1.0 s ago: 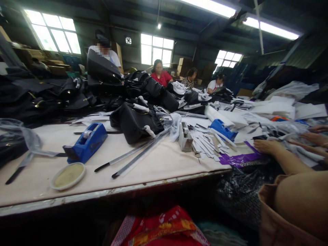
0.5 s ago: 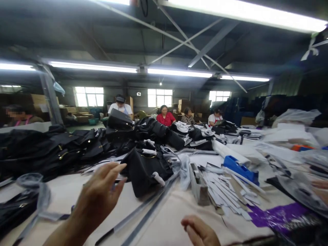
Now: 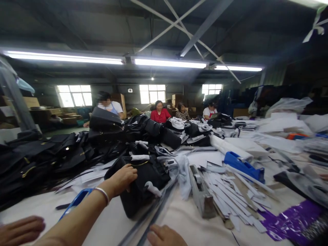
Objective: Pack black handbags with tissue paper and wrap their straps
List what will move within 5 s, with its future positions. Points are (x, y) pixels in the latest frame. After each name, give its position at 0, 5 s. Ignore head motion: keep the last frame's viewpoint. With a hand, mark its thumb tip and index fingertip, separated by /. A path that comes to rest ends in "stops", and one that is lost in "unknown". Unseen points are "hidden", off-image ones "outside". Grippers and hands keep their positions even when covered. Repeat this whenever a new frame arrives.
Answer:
black handbag with sleeved straps: (141, 184) outside
right hand: (152, 242)/(143, 237) outside

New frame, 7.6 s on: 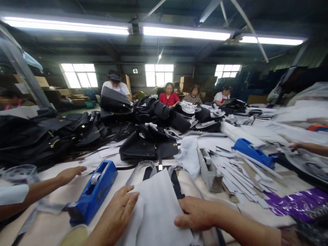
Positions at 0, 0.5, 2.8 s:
white tissue paper sheet: (159, 208) (161, 222) (152, 210)
left hand: (138, 197)/(141, 194) (162, 201)/(162, 177) (122, 209)/(125, 200)
right hand: (182, 231)/(176, 222) (193, 236)/(191, 236) (176, 158)/(177, 156)

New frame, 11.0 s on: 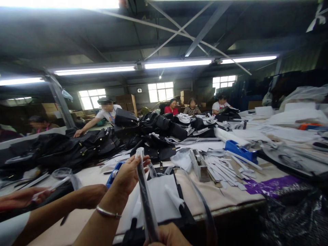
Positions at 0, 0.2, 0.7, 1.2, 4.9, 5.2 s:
black handbag with sleeved straps: (164, 208) (166, 201) (161, 204) (161, 202) (154, 179) (155, 173)
left hand: (141, 156)/(144, 155) (160, 200)/(163, 205) unknown
right hand: outside (149, 228)/(150, 244) (147, 240)/(147, 237) (151, 216)/(150, 221) (150, 192)/(151, 194) (152, 194)/(151, 193)

